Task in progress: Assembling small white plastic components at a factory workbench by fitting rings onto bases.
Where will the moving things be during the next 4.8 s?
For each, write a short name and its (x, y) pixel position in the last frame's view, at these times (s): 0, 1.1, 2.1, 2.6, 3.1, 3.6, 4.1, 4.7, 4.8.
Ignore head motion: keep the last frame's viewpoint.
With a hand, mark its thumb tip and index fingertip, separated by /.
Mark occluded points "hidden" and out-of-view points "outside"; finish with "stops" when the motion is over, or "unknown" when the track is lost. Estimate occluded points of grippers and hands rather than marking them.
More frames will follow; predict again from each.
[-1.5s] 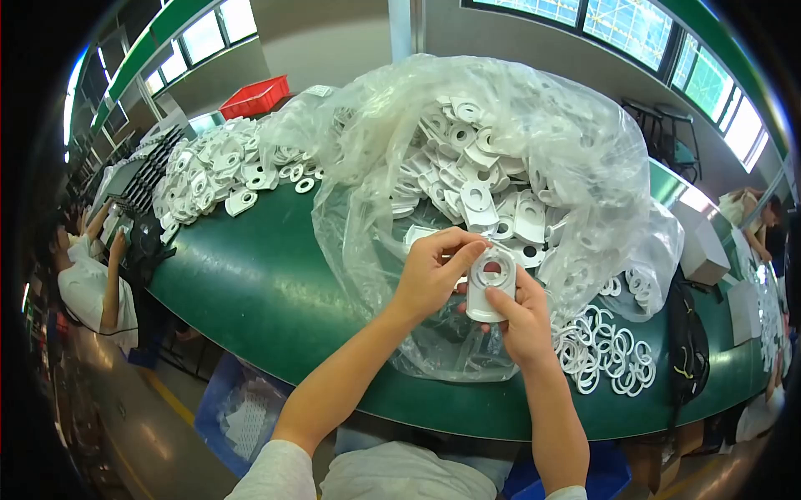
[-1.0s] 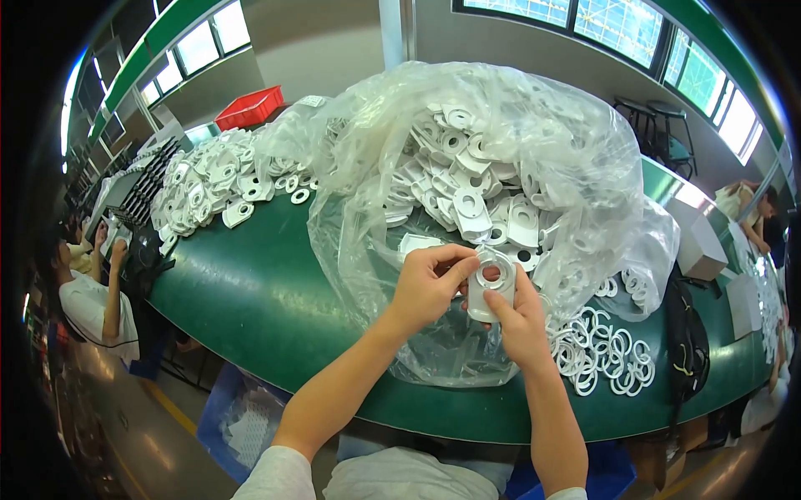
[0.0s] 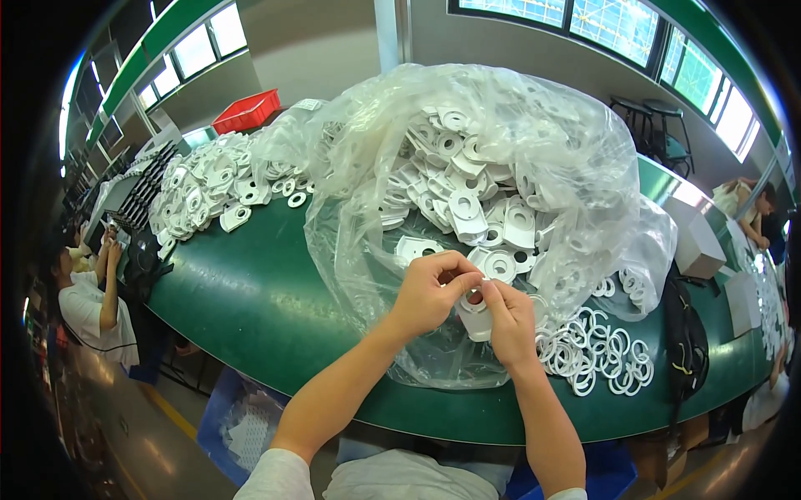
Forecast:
white plastic base plate: (476, 312) (506, 314) (448, 323) (279, 240) hidden hidden hidden hidden hidden
thin white plastic ring: (473, 297) (502, 307) (441, 308) (267, 238) hidden hidden hidden hidden hidden
white plastic base plate: hidden (445, 273) (445, 273) (445, 273) (445, 273) (430, 272) (452, 287) (460, 314) (457, 317)
small white plastic washer: hidden hidden hidden hidden hidden hidden (610, 291) (468, 290) (465, 294)
left hand: (475, 280)/(478, 278) (484, 304)/(497, 292) (438, 305)/(441, 299) (269, 243)/(270, 237) (411, 272)/(416, 254) (422, 300)/(427, 265) (454, 315)/(459, 272) (452, 288)/(460, 279) (456, 296)/(461, 285)
right hand: (485, 285)/(472, 296) (507, 306)/(506, 292) (455, 328)/(450, 299) (446, 323)/(436, 299) (465, 314)/(450, 306) (594, 298)/(602, 288) (605, 295)/(608, 291) (473, 314)/(466, 306) (474, 319)/(467, 311)

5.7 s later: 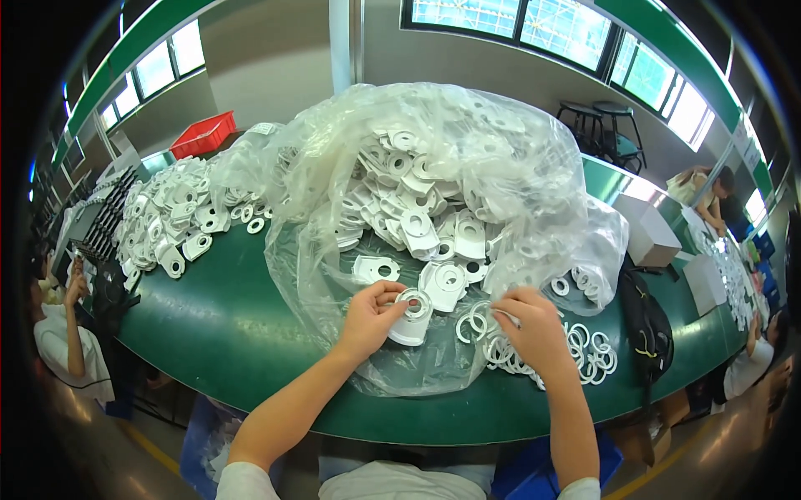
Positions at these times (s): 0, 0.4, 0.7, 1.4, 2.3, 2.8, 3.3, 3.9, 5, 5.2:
white plastic base plate: (411, 317) (412, 319) (423, 324) (420, 319) (412, 331) (415, 331) (422, 330) (431, 326) stops
small white plastic washer: (413, 304) (414, 305) (425, 309) (422, 305) (412, 318) (417, 318) (422, 316) (432, 312) hidden hidden
thin white plastic ring: (503, 315) (487, 307) (481, 313) (423, 304) (411, 311) (417, 315) (421, 314) (432, 311) stops
left hand: (406, 304)/(407, 291) (407, 305)/(408, 291) (415, 308)/(419, 298) (410, 299)/(424, 297) (402, 297)/(408, 287) (408, 303)/(413, 291) (406, 304)/(413, 291) (407, 304)/(417, 295) (419, 312)/(428, 297) (416, 316)/(428, 303)
right hand: (500, 314)/(501, 306) (491, 307)/(491, 299) (497, 311)/(497, 308) (444, 317)/(443, 293) (420, 342)/(418, 312) (422, 339)/(419, 313) (424, 333)/(422, 306) (433, 330)/(436, 298) (441, 313)/(430, 314) (434, 319)/(425, 319)

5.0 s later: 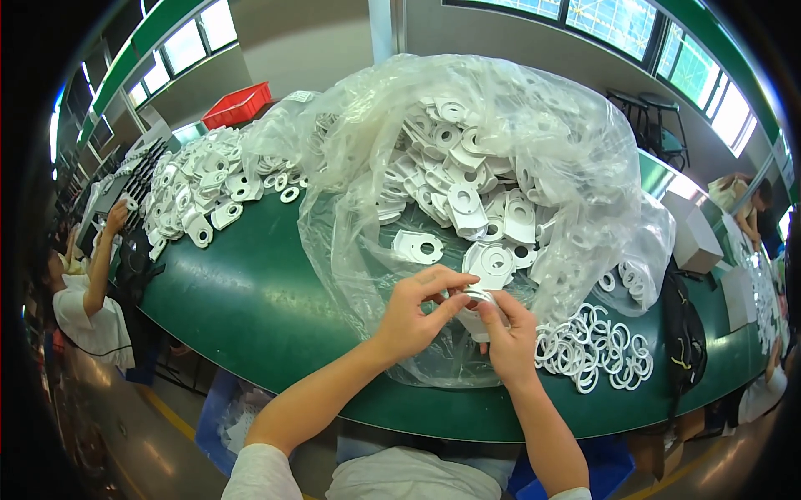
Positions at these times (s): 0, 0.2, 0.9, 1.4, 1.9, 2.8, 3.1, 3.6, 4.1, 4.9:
white plastic base plate: (477, 315) (472, 318) (468, 330) (474, 320) (336, 272) hidden hidden hidden hidden hidden
thin white plastic ring: (477, 297) (474, 302) (465, 318) (472, 307) (323, 266) hidden hidden hidden hidden hidden
white plastic base plate: (489, 264) (489, 264) (489, 264) (489, 264) (489, 264) (486, 264) (487, 268) (490, 273) (505, 270) (475, 306)
small white plastic washer: hidden hidden hidden hidden hidden hidden hidden hidden (619, 306) (470, 292)
left hand: (462, 297)/(473, 281) (458, 300)/(472, 287) (461, 305)/(467, 294) (470, 314)/(476, 295) (316, 249)/(319, 260) (468, 286)/(470, 277) (464, 289)/(470, 286) (593, 312)/(602, 310) (612, 307)/(625, 291) (464, 292)/(468, 279)
right hand: (485, 299)/(472, 299) (477, 305)/(467, 304) (477, 303)/(467, 320) (498, 291)/(478, 313) (493, 301)/(471, 303) (522, 276)/(513, 280) (499, 280)/(500, 282) (479, 289)/(492, 293) (513, 285)/(525, 278) (472, 304)/(470, 294)

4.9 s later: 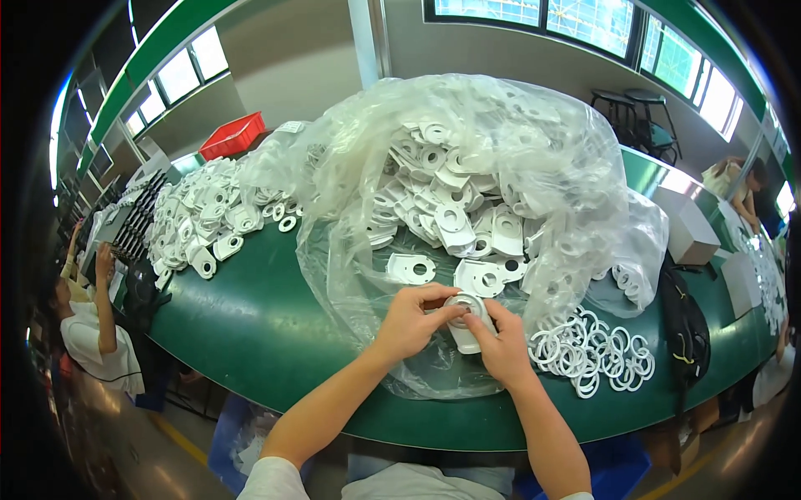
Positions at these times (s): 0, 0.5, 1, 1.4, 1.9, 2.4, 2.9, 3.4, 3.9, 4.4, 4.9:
white plastic base plate: (468, 321) (521, 294) (504, 303) (471, 320) (459, 332) (466, 326) (473, 322) (473, 324) stops
small white plastic washer: (464, 307) (526, 280) (508, 290) (471, 306) (455, 318) (466, 312) stops
thin white plastic ring: (488, 332) (486, 331) (437, 299) (444, 305) (452, 318) (463, 311) stops
left hand: (458, 308)/(462, 295) (483, 351)/(485, 339) (437, 295)/(442, 287) (444, 289)/(448, 286) (454, 303)/(457, 293) (449, 296)/(454, 284) (448, 293)/(454, 285) (453, 299)/(458, 289) (453, 302)/(455, 291) (451, 300)/(453, 291) (452, 301)/(460, 290)
right hand: (467, 319)/(465, 310) (536, 282)/(522, 282) (516, 289)/(502, 290) (481, 314)/(466, 302) (455, 348)/(449, 313) (466, 328)/(459, 307) stops

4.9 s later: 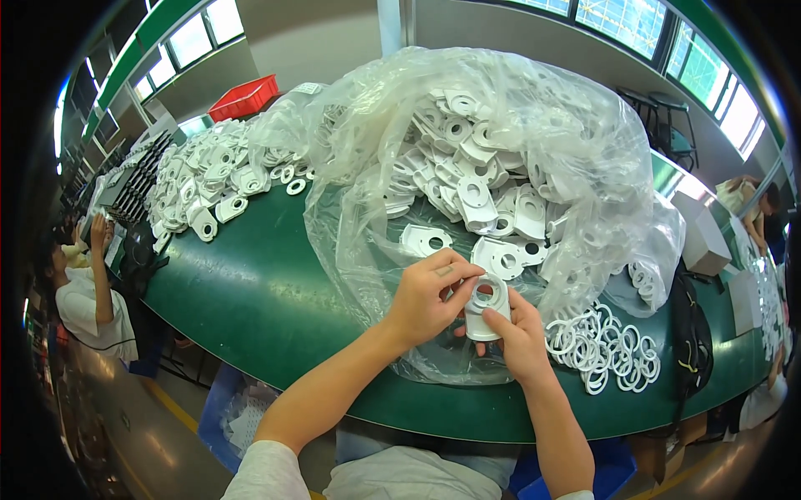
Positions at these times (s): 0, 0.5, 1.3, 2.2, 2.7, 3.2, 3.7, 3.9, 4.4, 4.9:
white plastic base plate: (486, 309) (489, 306) (484, 306) (490, 306) (495, 309) (483, 321) (482, 317) (482, 323) (234, 211) hidden
thin white plastic ring: (486, 292) (489, 289) (483, 289) (491, 289) (498, 292) (483, 305) (480, 304) (478, 309) (224, 213) hidden
left hand: (470, 281)/(480, 269) (474, 285)/(482, 269) (470, 280)/(476, 267) (475, 281)/(480, 278) (478, 287)/(484, 283) (480, 295)/(491, 288) (486, 312)/(489, 290) (470, 305)/(477, 295) (228, 218)/(233, 217) (401, 239)/(408, 223)
right hand: (487, 308)/(478, 286) (491, 306)/(482, 284) (503, 294)/(474, 287) (489, 308)/(482, 285) (512, 291)/(489, 291) (497, 298)/(477, 309) (515, 287)/(487, 312) (514, 291)/(485, 312) (507, 290)/(479, 311) (483, 300)/(468, 316)

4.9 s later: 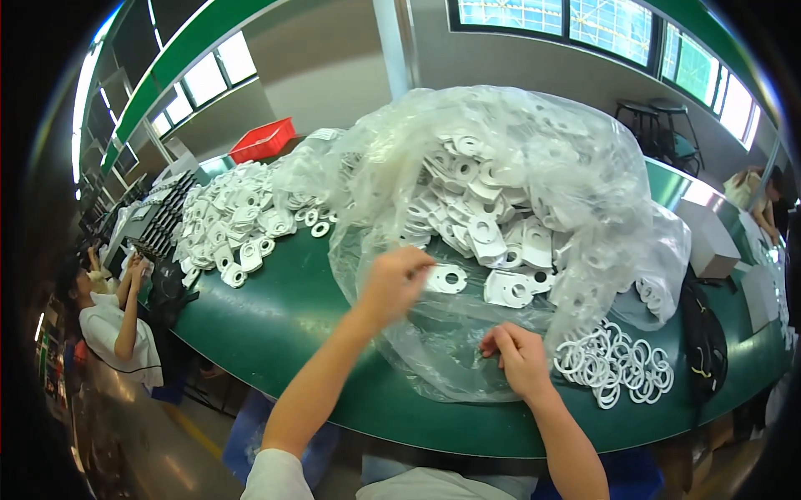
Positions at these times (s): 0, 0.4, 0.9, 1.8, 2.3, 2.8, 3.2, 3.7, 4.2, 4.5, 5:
white plastic base plate: (444, 278) (439, 276) (424, 289) (471, 341) (478, 340) (480, 342) (482, 341) (495, 330) (484, 325) (488, 347) (452, 347)
small white plastic washer: hidden hidden hidden hidden hidden hidden (655, 300) (661, 303) (476, 333) (477, 350) (443, 343)
left hand: (421, 275)/(427, 260) (446, 295)/(450, 267) (427, 281)/(432, 270) (469, 330)/(469, 322) (473, 332)/(476, 319) (474, 334)/(476, 323) (474, 335)/(477, 324) (470, 339)/(477, 329) (472, 330)/(476, 311) (474, 343)/(482, 316) (563, 351)/(561, 339)
right hand: (498, 328)/(485, 343) (544, 313)/(537, 314) (637, 296)/(648, 293) (652, 295)/(656, 297) (636, 278)/(639, 283) (656, 273)/(661, 279) (658, 282)/(659, 288) (652, 287)/(653, 292) (494, 330)/(499, 331) (497, 335)/(498, 305) (449, 353)/(446, 332)

